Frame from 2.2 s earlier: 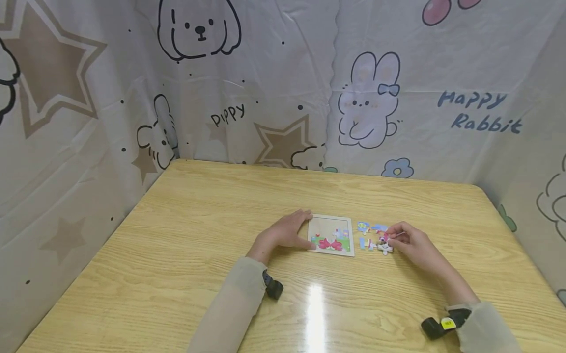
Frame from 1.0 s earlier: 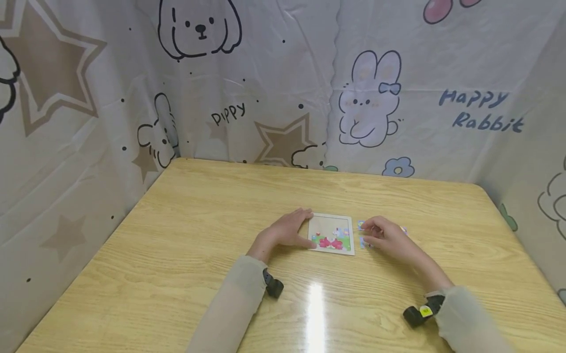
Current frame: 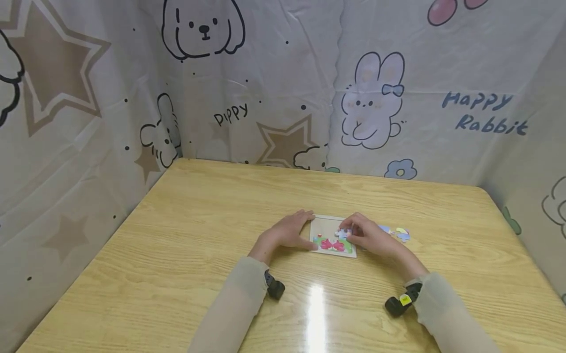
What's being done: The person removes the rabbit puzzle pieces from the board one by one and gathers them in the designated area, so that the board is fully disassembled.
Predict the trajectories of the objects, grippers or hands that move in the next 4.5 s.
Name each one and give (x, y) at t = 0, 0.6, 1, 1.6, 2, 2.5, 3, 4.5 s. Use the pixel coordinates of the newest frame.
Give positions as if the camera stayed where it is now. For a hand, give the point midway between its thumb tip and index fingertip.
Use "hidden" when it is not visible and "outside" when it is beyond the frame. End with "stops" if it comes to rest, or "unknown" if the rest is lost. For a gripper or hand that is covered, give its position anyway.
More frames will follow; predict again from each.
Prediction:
light blue and white puzzle piece: (342, 234) (346, 233) (359, 237) (382, 242) (398, 245) (408, 248) stops
right hand: (341, 230) (345, 228) (357, 231) (381, 235) (396, 237) (405, 241) (404, 241) (331, 236)

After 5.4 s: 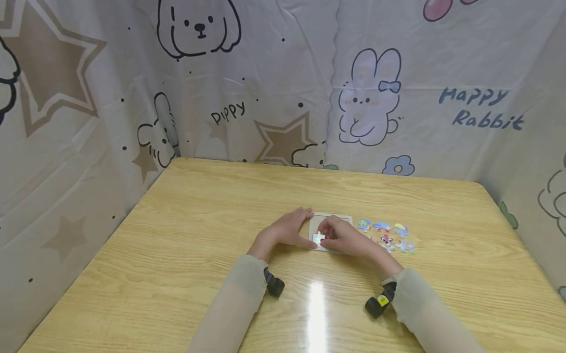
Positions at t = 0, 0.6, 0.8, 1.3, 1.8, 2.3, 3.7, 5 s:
green corner puzzle piece with red-tipped tab: (318, 239) (318, 237) (322, 239) (337, 242) (351, 245) (365, 253) (369, 261) (369, 263)
right hand: (318, 235) (320, 230) (323, 230) (337, 234) (352, 239) (365, 246) (367, 252) (330, 237)

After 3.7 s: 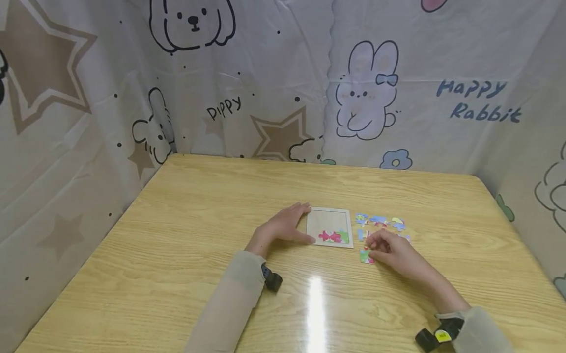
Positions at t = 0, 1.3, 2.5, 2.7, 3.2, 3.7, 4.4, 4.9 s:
red and pink puzzle piece: (330, 236) (326, 236) (337, 236) (344, 239) (365, 245) (384, 252) (388, 256) (387, 258)
right hand: (365, 247) (327, 233) (338, 232) (345, 235) (365, 241) (383, 247) (387, 250) (386, 251)

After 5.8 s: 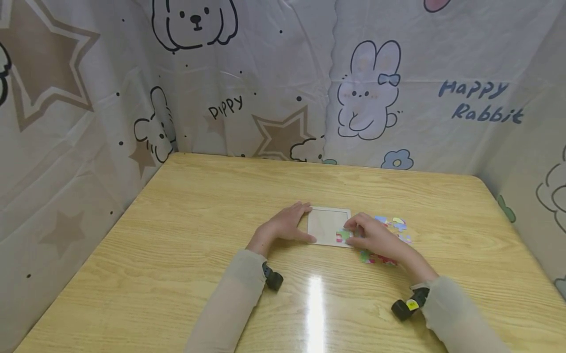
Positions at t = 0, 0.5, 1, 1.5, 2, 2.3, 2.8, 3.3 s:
green corner puzzle piece with pink edge: (343, 237) (342, 236) (340, 235) (351, 236) (373, 242) (387, 246) (404, 255) (413, 259)
right hand: (343, 233) (341, 232) (340, 227) (351, 229) (373, 235) (386, 239) (404, 245) (412, 250)

